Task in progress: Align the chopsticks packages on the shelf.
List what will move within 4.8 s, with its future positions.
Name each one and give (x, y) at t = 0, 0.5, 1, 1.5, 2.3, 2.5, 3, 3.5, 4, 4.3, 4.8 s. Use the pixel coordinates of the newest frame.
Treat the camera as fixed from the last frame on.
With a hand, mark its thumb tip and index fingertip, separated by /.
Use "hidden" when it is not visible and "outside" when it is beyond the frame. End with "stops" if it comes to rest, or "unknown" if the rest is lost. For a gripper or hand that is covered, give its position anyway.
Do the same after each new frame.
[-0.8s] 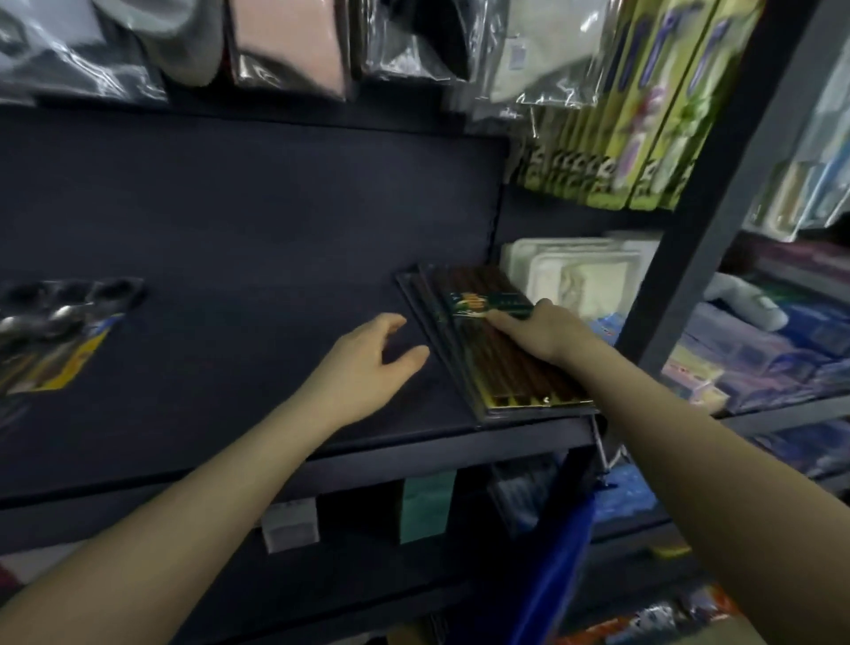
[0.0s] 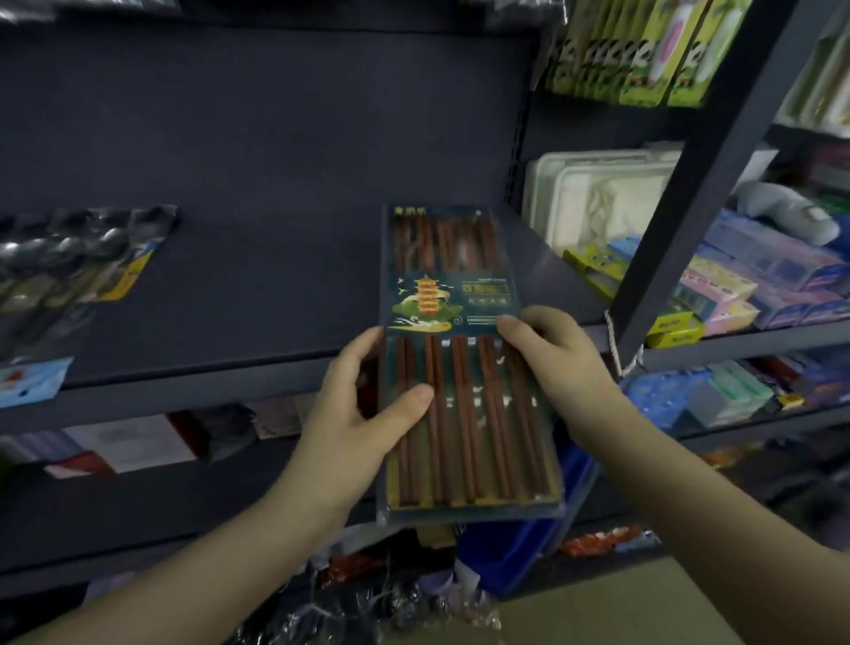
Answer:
stack of packaged wooden chopsticks: (458, 346) (407, 392) (373, 67) (396, 116) (398, 109) (410, 113) (461, 152) (490, 242) (494, 253) (493, 249) (515, 244)
left hand: (441, 380)/(389, 321) (381, 432)/(354, 374) (367, 162)/(301, 90) (375, 120)/(326, 63) (399, 183)/(333, 81) (405, 193)/(339, 98) (464, 176)/(393, 76) (479, 203)/(452, 214) (471, 220)/(448, 202) (495, 219)/(465, 201) (517, 211)/(485, 193)
right hand: (488, 311)/(488, 340) (424, 338)/(441, 333) (391, 62)/(417, 25) (418, 35)/outside (398, 24)/outside (418, 91)/(445, 69) (479, 157)/(488, 126) (468, 196)/(485, 236) (482, 271)/(478, 214) (515, 325)/(489, 238) (530, 322)/(499, 236)

